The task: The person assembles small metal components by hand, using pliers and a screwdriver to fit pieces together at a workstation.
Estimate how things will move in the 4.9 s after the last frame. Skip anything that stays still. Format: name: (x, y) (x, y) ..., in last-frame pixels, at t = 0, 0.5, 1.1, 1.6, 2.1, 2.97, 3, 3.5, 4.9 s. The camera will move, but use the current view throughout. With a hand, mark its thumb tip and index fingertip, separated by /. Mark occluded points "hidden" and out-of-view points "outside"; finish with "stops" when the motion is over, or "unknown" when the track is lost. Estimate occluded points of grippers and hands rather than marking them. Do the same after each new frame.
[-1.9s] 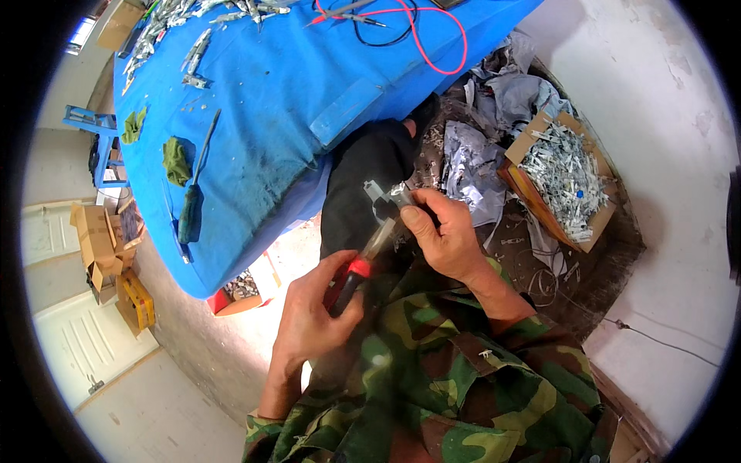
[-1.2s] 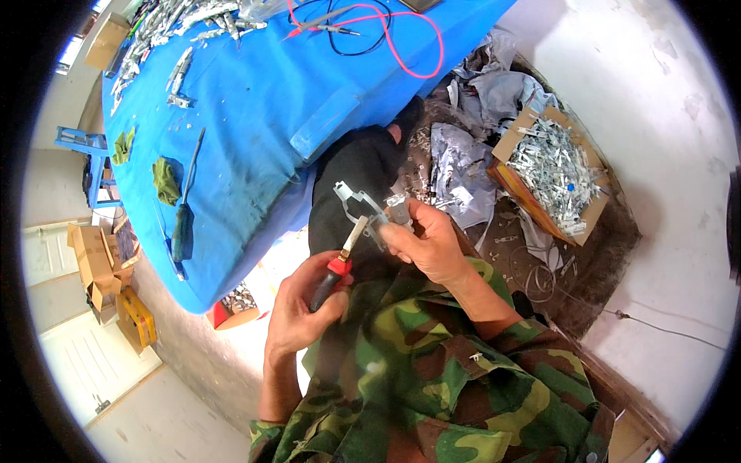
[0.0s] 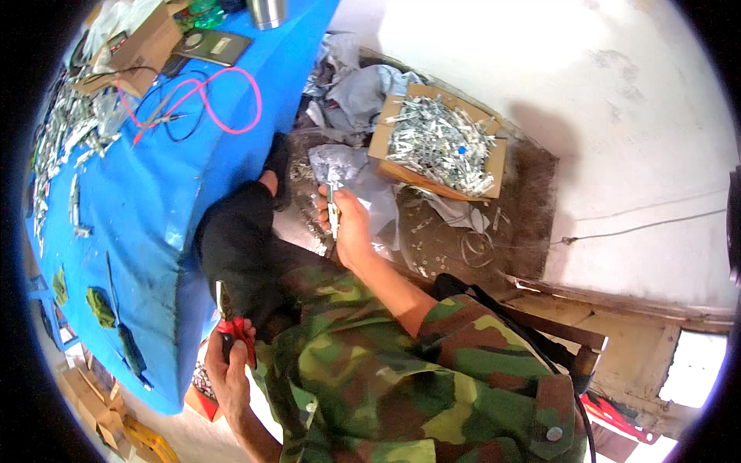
red and black pliers: (229, 326) (171, 341) (146, 319) stops
dark cylindrical component with two pins: hidden (277, 242) (260, 274) (255, 293) (258, 299) (256, 302) (256, 302) (257, 306) (244, 314)
left hand: (239, 340)/(238, 320) (179, 347)/(169, 335) (156, 324)/(135, 318) (239, 316)/(216, 299) (245, 311)/(236, 302) (236, 319)/(222, 308) (241, 321)/(223, 310) (236, 320)/(229, 314) (235, 325)/(232, 320)
right hand: (337, 195)/(324, 191) (277, 261)/(267, 233) (263, 291)/(251, 265) (260, 304)/(244, 283) (258, 309)/(246, 293) (256, 317)/(246, 297) (256, 317)/(246, 297) (259, 319)/(248, 298) (252, 319)/(240, 309)

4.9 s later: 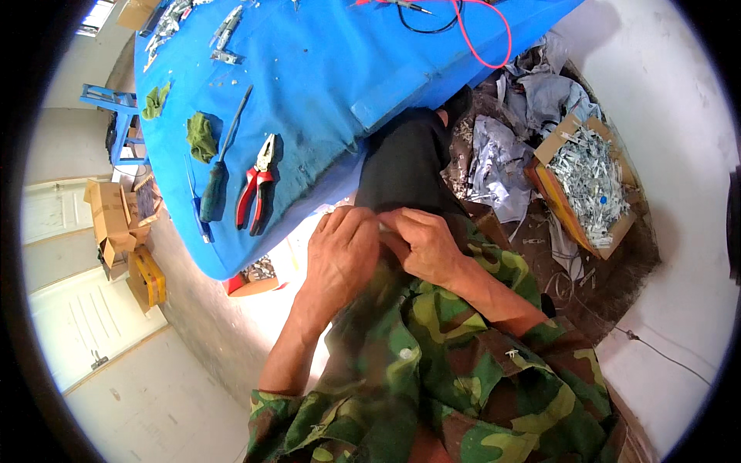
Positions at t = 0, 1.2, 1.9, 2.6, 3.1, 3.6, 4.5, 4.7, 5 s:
dark cylindrical component with two pins: (386, 227) (399, 221) (409, 220) (419, 218) (429, 210) (439, 201) (427, 183) (429, 186) hidden
white rectangular end piece: hidden hidden hidden hidden hidden (421, 230) (409, 201) (413, 195) (466, 198)
left hand: (368, 233)/(373, 226) (319, 225)/(319, 224) (309, 249)/(309, 241) (336, 251)/(330, 243) (338, 253)/(333, 244) (376, 246)/(363, 229) (382, 207)/(379, 197) (393, 214)/(390, 178) (468, 215)/(455, 181)
right hand: (388, 236)/(383, 220) (389, 227)/(386, 212) (393, 229)/(389, 217) (409, 217)/(406, 228) (421, 210)/(401, 219) (457, 178)/(424, 184) (444, 196)/(450, 164) (439, 210)/(443, 187) (469, 210)/(482, 209)

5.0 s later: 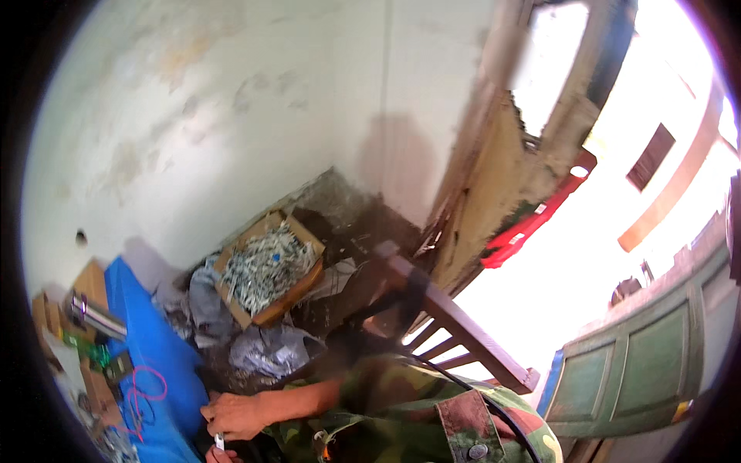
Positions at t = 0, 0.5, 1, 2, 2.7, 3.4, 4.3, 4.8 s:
white rectangular end piece: (220, 442) (223, 449) (227, 456) outside outside outside outside outside
left hand: (222, 447)/(216, 444) (224, 412)/(211, 400) (232, 459)/(222, 453) outside outside outside outside outside
right hand: (228, 440)/(227, 431) (224, 417)/(220, 409) (236, 453)/(231, 444) outside outside outside outside outside

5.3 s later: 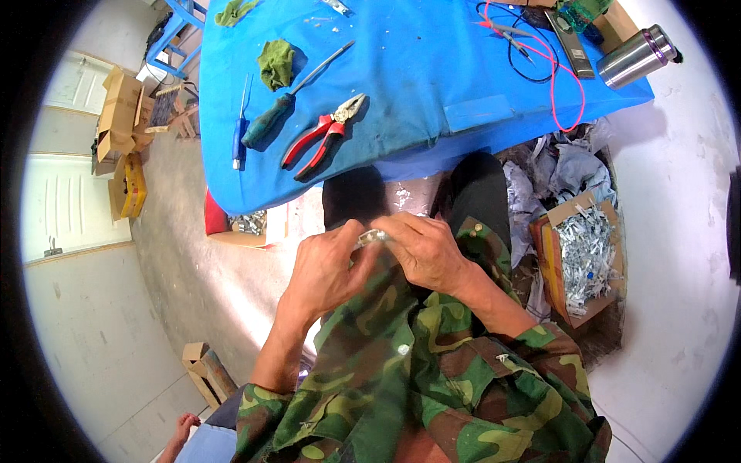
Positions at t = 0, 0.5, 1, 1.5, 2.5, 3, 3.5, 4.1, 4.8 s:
dark cylindrical component with two pins: (383, 236) (396, 225) (440, 198) (445, 207) (431, 206) (434, 205) (449, 205) (459, 123) (404, 112)
white rectangular end piece: (367, 238) (381, 223) (353, 225) (305, 210) (446, 167) hidden hidden hidden hidden
left hand: (373, 247)/(361, 241) (386, 233)/(379, 233) (363, 227)/(352, 221) (316, 219)/(319, 206) (454, 184)/(455, 171) (443, 240)/(435, 214) (378, 224)/(372, 211) (293, 184)/(287, 176) (302, 163)/(292, 153)
right hand: (387, 242)/(378, 222) (392, 229)/(389, 210) (433, 203)/(432, 187) (441, 211)/(438, 204) (427, 207)/(422, 204) (431, 204)/(424, 200) (443, 210)/(438, 204) (455, 130)/(454, 110) (402, 117)/(402, 95)

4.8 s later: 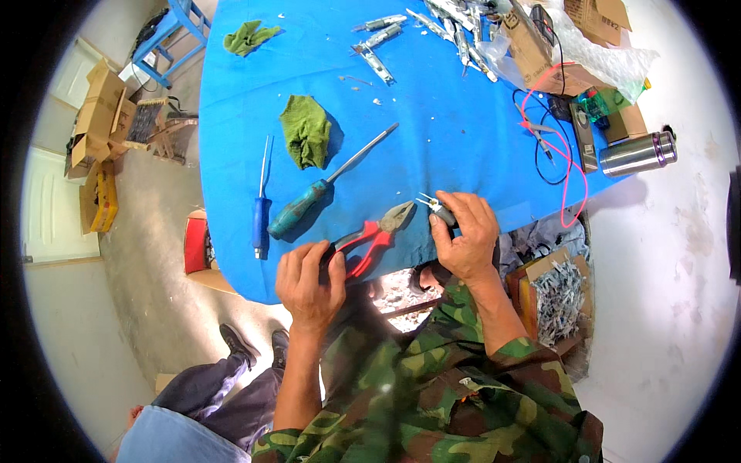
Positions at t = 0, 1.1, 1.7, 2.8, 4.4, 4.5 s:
dark cylindrical component with two pins: (442, 213) (460, 211) (469, 204) (486, 199) (466, 253) (467, 249)
left hand: (334, 255)/(325, 244) (317, 247)/(314, 241) (316, 246)/(313, 240) (314, 246)/(312, 239) (334, 243)/(322, 238) (335, 244)/(322, 239)
right hand: (438, 217)/(443, 196) (452, 216)/(458, 200) (465, 210)/(463, 194) (488, 201)/(478, 195) (459, 261)/(461, 243) (458, 257)/(460, 238)

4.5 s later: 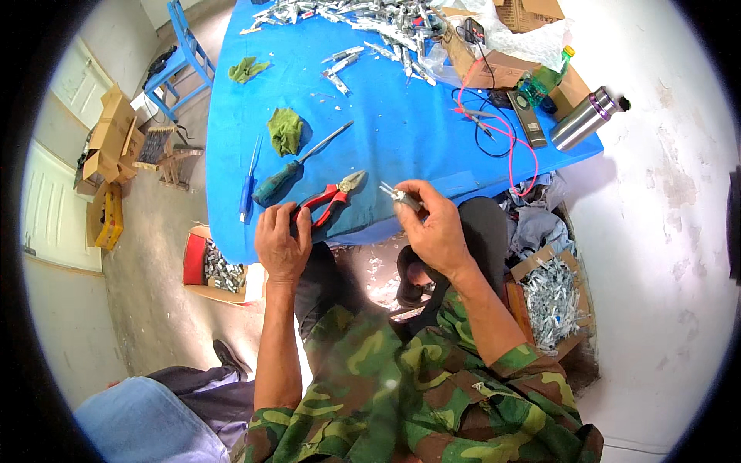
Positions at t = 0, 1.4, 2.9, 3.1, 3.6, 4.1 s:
green-handled screwdriver: (299, 162) (291, 167) (368, 141) (366, 148) (364, 148) (425, 121)
dark cylindrical component with two pins: (406, 200) (388, 184) (388, 187) (389, 188) (392, 187) hidden
left hand: (303, 211)/(293, 207) (241, 173)/(229, 156) (381, 125)/(352, 113) (378, 133)/(344, 121) (384, 128)/(353, 120) (421, 133)/(392, 113)
right hand: (399, 207)/(399, 192) (390, 189)/(387, 179) (387, 192)/(386, 180) (386, 191)/(386, 180) (388, 192)/(387, 164) (376, 140)/(384, 121)

